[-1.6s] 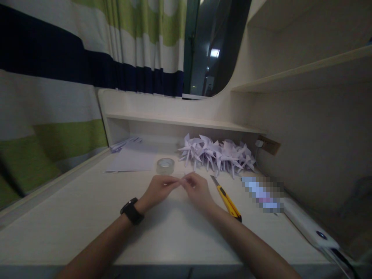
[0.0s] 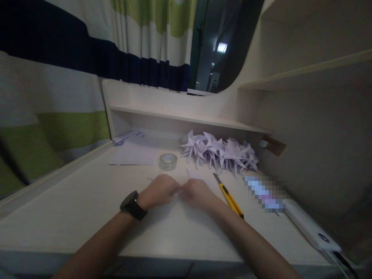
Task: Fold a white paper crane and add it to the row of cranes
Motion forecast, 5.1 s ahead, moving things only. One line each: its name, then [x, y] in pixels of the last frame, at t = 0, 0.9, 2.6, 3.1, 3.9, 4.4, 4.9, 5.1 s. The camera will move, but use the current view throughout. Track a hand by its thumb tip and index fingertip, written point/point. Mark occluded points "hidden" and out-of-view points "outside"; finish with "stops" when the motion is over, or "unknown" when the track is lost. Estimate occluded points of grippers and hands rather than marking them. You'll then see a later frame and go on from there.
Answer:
right hand: [183, 194]/[183, 193] [190, 194]/[191, 200] [186, 197]/[190, 203] [184, 197]/[184, 202] [186, 199]/[184, 202] [186, 196]/[186, 201] [187, 193]/[184, 195] [186, 195]/[184, 199]

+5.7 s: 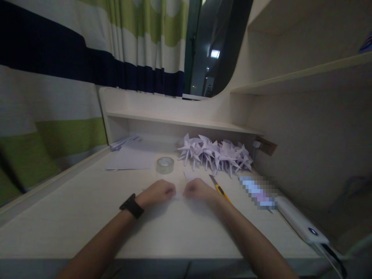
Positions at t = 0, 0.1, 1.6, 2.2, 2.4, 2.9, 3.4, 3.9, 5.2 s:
yellow utility knife: [222, 191] [222, 191] [203, 210] [201, 208] stops
thin rolled paper stick: [162, 195] [162, 195] hidden hidden hidden hidden hidden [164, 196] [171, 202]
left hand: [174, 193]/[173, 197] [174, 194]/[174, 197] [176, 204]/[174, 208] stops
right hand: [186, 193]/[186, 195] [191, 188]/[191, 190] [220, 217]/[199, 206] [220, 217]/[199, 205] [220, 217]/[198, 206] [220, 217]/[199, 206] [220, 217]/[198, 205] stops

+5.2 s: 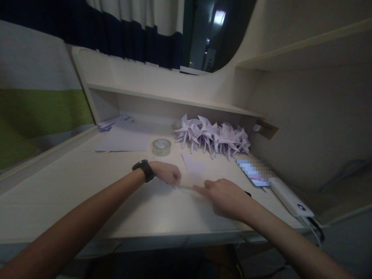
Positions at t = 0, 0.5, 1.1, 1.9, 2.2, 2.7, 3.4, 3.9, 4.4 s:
white square paper sheet: [194, 167] [194, 167] [194, 167] [194, 167] [194, 167] [194, 167] [194, 167] [195, 166] [190, 194]
yellow utility knife: [201, 190] [201, 190] [201, 190] [201, 189] [216, 179] [216, 167] [214, 166] [217, 164] [212, 168]
thin rolled paper stick: [169, 184] [170, 184] [170, 183] [173, 186] hidden hidden hidden [151, 174] [151, 174]
left hand: [174, 185]/[174, 188] [173, 184]/[174, 187] [173, 184]/[174, 187] [175, 183]/[172, 186] [170, 180]/[171, 184] [169, 180]/[169, 181] [165, 174]/[169, 174] [200, 190]/[202, 178] [169, 212]/[185, 206]
right hand: [216, 198]/[196, 189] [215, 199]/[196, 189] [216, 200]/[195, 189] [217, 197]/[196, 186] [226, 188]/[209, 174] [215, 171]/[208, 160] [213, 170]/[210, 159] [215, 168]/[213, 162] [211, 170]/[211, 171]

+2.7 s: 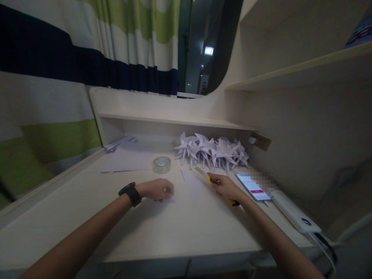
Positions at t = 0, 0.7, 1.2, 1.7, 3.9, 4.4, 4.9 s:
white square paper sheet: [193, 184] [193, 184] [194, 182] [189, 212] [187, 173] [186, 172] [184, 170]
yellow utility knife: [214, 182] [218, 180] [221, 178] [216, 183] hidden [224, 191] [224, 191]
left hand: [169, 198]/[169, 199] [165, 191]/[169, 191] [200, 207]/[201, 194] [169, 232]/[184, 224] [181, 183]/[186, 170] [184, 186]/[183, 167] [184, 181]/[179, 165]
right hand: [214, 186]/[207, 175] [212, 185]/[209, 174] [214, 183]/[212, 177] [211, 186]/[211, 187] [190, 174]/[191, 177] [191, 172]/[192, 177] [193, 168]/[191, 175]

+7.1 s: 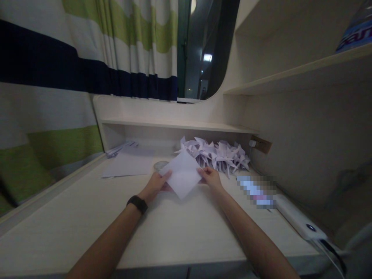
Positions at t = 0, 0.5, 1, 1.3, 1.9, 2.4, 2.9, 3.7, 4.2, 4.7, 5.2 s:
white square paper sheet: [182, 174] [184, 178] [185, 178] [184, 178] [182, 172] [175, 179] [179, 183] [187, 186] [191, 180] stops
left hand: [173, 171]/[174, 173] [170, 175]/[169, 177] [170, 175]/[171, 174] [168, 175]/[171, 171] [164, 166]/[167, 164] [172, 173]/[174, 174] [178, 180]/[179, 174] [187, 186]/[187, 185] [182, 179]/[179, 176] [183, 177]/[181, 174] [183, 177]/[181, 173]
right hand: [198, 170]/[201, 173] [198, 177]/[196, 175] [198, 179]/[195, 171] [199, 182]/[195, 174] [196, 179]/[192, 172] [188, 185]/[185, 180] [189, 179]/[184, 173] [185, 180]/[186, 178] [188, 178]/[190, 174] [188, 178]/[193, 171] [188, 178]/[193, 171]

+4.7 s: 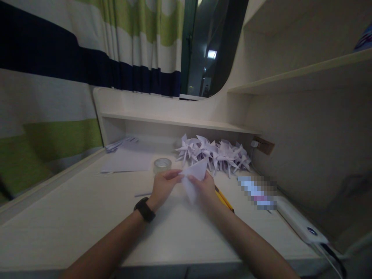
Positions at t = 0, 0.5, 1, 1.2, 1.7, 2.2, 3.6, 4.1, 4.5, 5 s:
white square paper sheet: [192, 177] [193, 178] [192, 183] [192, 183] [192, 181] [192, 180] [192, 181] [191, 182] [193, 188] [187, 199]
left hand: [184, 176]/[182, 172] [184, 176]/[183, 171] [183, 175]/[183, 173] [183, 175]/[183, 173] [182, 174]/[181, 172] [180, 175]/[180, 171] [179, 173]/[179, 170] [180, 173]/[180, 170] [185, 172]/[187, 176] [187, 177]/[183, 185]
right hand: [190, 177]/[194, 170] [189, 177]/[195, 170] [199, 168]/[199, 168] [203, 166]/[203, 167] [209, 161]/[208, 162] [211, 162]/[209, 163] [212, 160]/[209, 161] [208, 162]/[210, 168] [205, 163]/[208, 168] [189, 164]/[192, 166]

